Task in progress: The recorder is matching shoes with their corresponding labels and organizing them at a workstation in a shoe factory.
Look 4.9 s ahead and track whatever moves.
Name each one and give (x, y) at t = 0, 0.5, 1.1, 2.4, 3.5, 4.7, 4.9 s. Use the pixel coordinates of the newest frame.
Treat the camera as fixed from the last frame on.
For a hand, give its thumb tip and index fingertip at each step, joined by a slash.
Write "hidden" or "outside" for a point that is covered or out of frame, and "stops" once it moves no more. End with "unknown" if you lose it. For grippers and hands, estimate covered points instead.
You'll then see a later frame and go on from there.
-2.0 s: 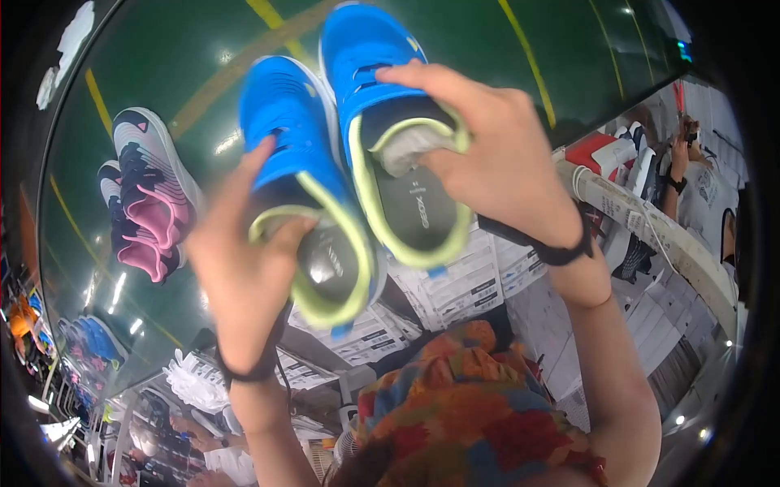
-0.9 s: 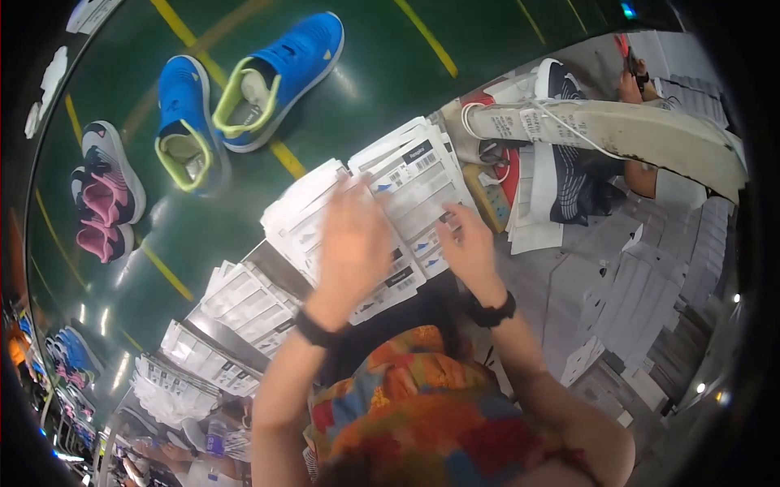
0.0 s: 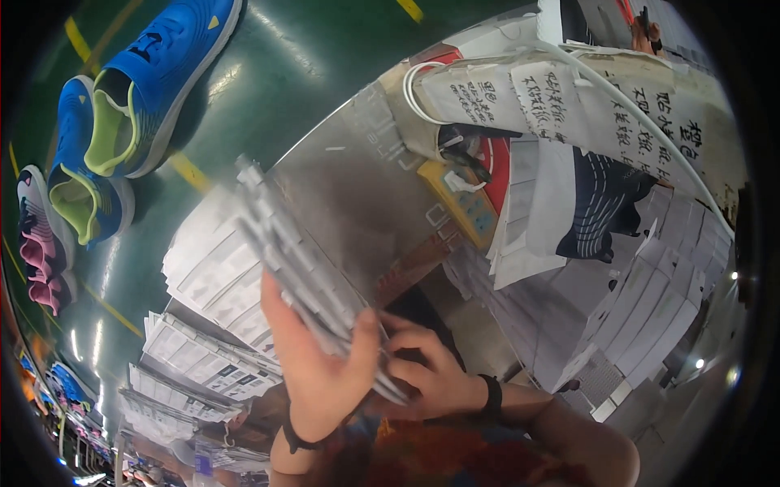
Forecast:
stack of blue-shoe label sheets: (311, 280) (262, 271) (282, 260) (329, 266) stops
blue-shoe label sheet: hidden hidden hidden (413, 282) (391, 433) (486, 428) (425, 325)
left hand: (373, 317)/(276, 263) (286, 353)/(232, 321) (338, 335)/(305, 296) (418, 337)/(409, 268) (405, 439)/(401, 434) (436, 446)/(436, 429) (346, 334)/(329, 298)
right hand: (376, 402)/(388, 362) (331, 386)/(327, 335) (314, 311)/(303, 241) (460, 358)/(461, 309) (420, 455)/(418, 462) (542, 411)/(546, 400) (705, 313)/(701, 284)

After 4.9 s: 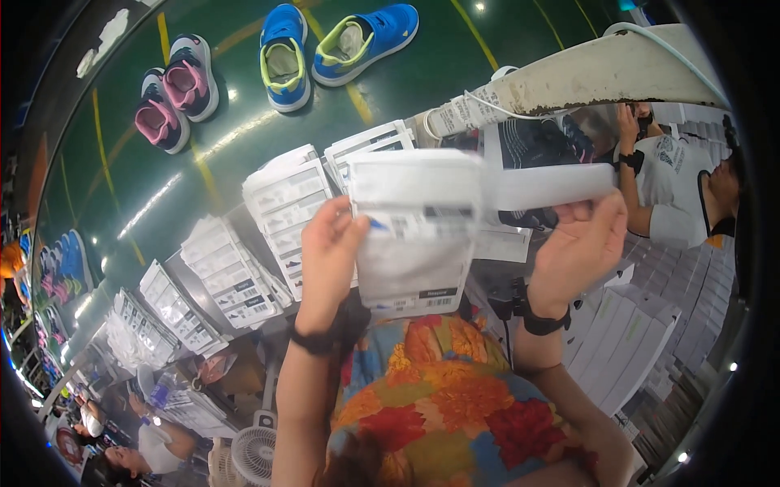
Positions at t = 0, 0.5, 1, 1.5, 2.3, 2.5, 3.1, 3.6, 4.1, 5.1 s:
navy and pink sneaker: (161, 112) (161, 112) (161, 112) (161, 112) (146, 106) (123, 138) (144, 138) (137, 183) (142, 177) (153, 206)
navy and pink sneaker: (191, 78) (191, 78) (191, 78) (191, 78) (166, 81) (153, 113) (161, 113) (177, 124) (178, 129) (167, 142)
blue-shoe barcode label: (548, 186) (369, 218) (319, 286) (398, 31) (362, 26) stops
stack of pink-shoe label sheets: (180, 307) (180, 307) (180, 307) (180, 307) (180, 307) (180, 307) (180, 307) (180, 307) (180, 307) (170, 332)
left hand: (365, 217)/(361, 199) (297, 252)/(349, 228) (213, 324)/(294, 274) (196, 288)/(204, 268) (157, 93)/(156, 91) (138, 122)/(141, 122) (171, 161)/(152, 150) (151, 211)/(153, 203) (166, 196)/(160, 195) (175, 352)/(173, 334)
right hand: (609, 197)/(595, 179) (363, 297)/(366, 259) (369, 228)/(375, 215) (388, 36)/(419, 41) (178, 71)/(179, 68) (160, 93)/(171, 95) (194, 126)/(184, 108) (219, 120)/(217, 111) (213, 129)/(218, 118) (167, 361)/(168, 342)

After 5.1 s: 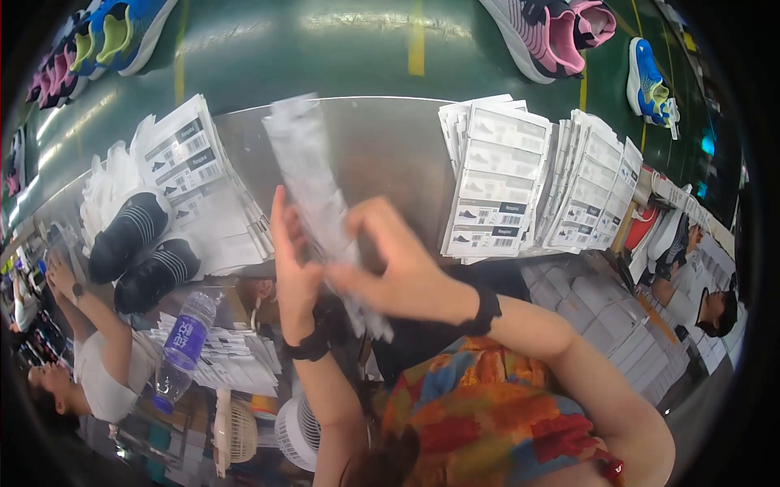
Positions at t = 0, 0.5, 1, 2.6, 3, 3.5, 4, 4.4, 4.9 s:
stack of pink-shoe label sheets: (319, 207) (283, 230) (313, 237) (338, 167) (337, 168) (337, 191) (345, 178) (339, 183) (335, 156)
pink-shoe label sheet: hidden hidden hidden hidden hidden (332, 155) (346, 175) (344, 126) outside
left hand: (326, 255)/(287, 210) (262, 278)/(365, 211) (278, 330)/(363, 226) (286, 270)/(285, 256) (319, 208)/(318, 209) (276, 232)/(294, 240) (327, 242)/(310, 233) (310, 229)/(307, 239) (313, 168)/(265, 145)
right hand: (335, 279)/(344, 232) (373, 342)/(355, 307) (466, 289)/(442, 292) (388, 130)/(392, 107) (386, 126)/(396, 97) (380, 172)/(378, 151) (390, 162)/(394, 156) (403, 84)/(423, 78) outside

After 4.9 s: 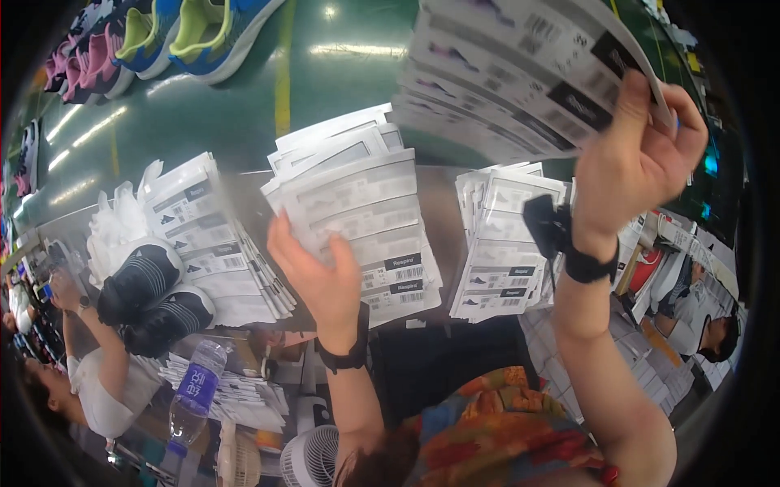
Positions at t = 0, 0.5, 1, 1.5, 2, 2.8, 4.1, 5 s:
pink-shoe label sheet: (524, 79) (514, 290) (492, 395) (509, 392) (559, 408) (579, 428) hidden hidden
pink-shoe barcode label: hidden hidden hidden hidden hidden hidden (672, 318) (672, 121)
left hand: (331, 234)/(283, 209) (457, 338)/(440, 322) (487, 416)/(490, 411) (499, 410)/(504, 401) (541, 415)/(547, 402) (551, 450)/(556, 444) (472, 324)/(455, 281) (481, 210)/(429, 181)
right hand: (625, 73)/(654, 83) (537, 321)/(597, 282) (531, 425)/(534, 430) (520, 425)/(551, 410) (578, 384)/(594, 370) (594, 457)/(617, 445) (658, 343)/(662, 325) (673, 127)/(670, 129)

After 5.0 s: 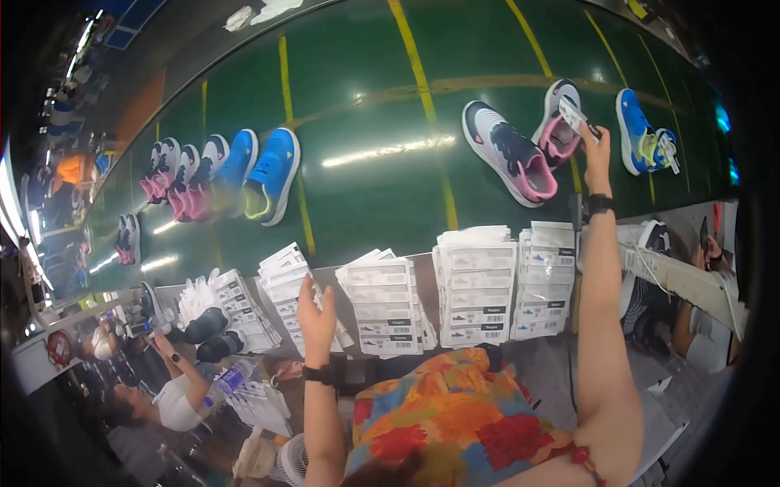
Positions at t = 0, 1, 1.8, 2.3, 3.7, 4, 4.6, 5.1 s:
blue sneaker with lime lining: (235, 173) (340, 163) (358, 229) (361, 233) (363, 159) (392, 152) stops
blue sneaker with lime lining: (272, 177) (395, 165) (424, 233) (428, 239) (427, 181) (449, 176) stops
pink-shoe barcode label: (578, 119) (617, 126) stops
thin bunch of blue-shoe label sheets: hidden hidden hidden hidden (541, 266) (541, 266) (534, 269) (455, 266)
left hand: (330, 290)/(310, 279) (361, 206)/(352, 201) (357, 170)/(353, 176) (363, 174)/(355, 179) (345, 193)/(340, 175) (422, 245)/(419, 222) (522, 285)/(507, 284) (444, 301)/(432, 270)
right hand: (578, 125)/(584, 127) (377, 206)/(400, 172) (393, 153)/(402, 163) (395, 162)/(403, 170) (434, 221)/(437, 195) (515, 320)/(519, 310) (543, 311)/(563, 305) (523, 324)/(539, 313)

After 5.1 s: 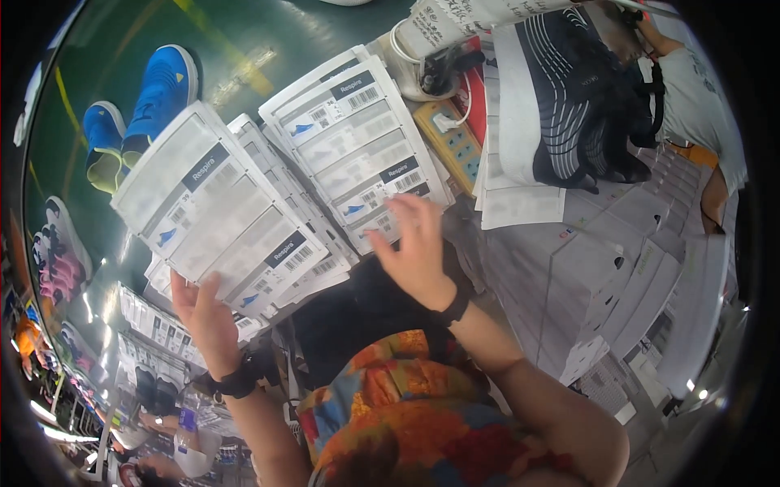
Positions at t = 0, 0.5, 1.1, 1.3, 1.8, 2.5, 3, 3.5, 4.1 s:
blue sneaker with lime lining: (105, 144) (105, 144) (105, 144) (104, 115) stops
blue sneaker with lime lining: (158, 103) (158, 103) (170, 112) (153, 91) (153, 75) stops
black sneaker with white stripes: (619, 128) (619, 128) (619, 128) (619, 128) (619, 128) (619, 128) hidden hidden (607, 98)
blue-shoe barcode label: hidden hidden (402, 194) (402, 194) (391, 210) (214, 357) (163, 63) (173, 30) (173, 30)
left hand: (212, 274)/(186, 242) (223, 267)/(198, 245) (167, 170)/(128, 154) (164, 134)/(130, 135) (327, 186)/(343, 157) (149, 370)/(245, 347) (164, 336)/(178, 314) (122, 304)/(128, 274) (231, 336)/(228, 301)
right hand: (374, 229)/(389, 201) (394, 220)/(397, 201) (352, 228)/(360, 209) (350, 218)/(352, 206) (405, 196)/(409, 197) (269, 388)/(240, 288) (165, 60)/(188, 41) (234, 160)/(252, 111) (531, 167)/(566, 126)

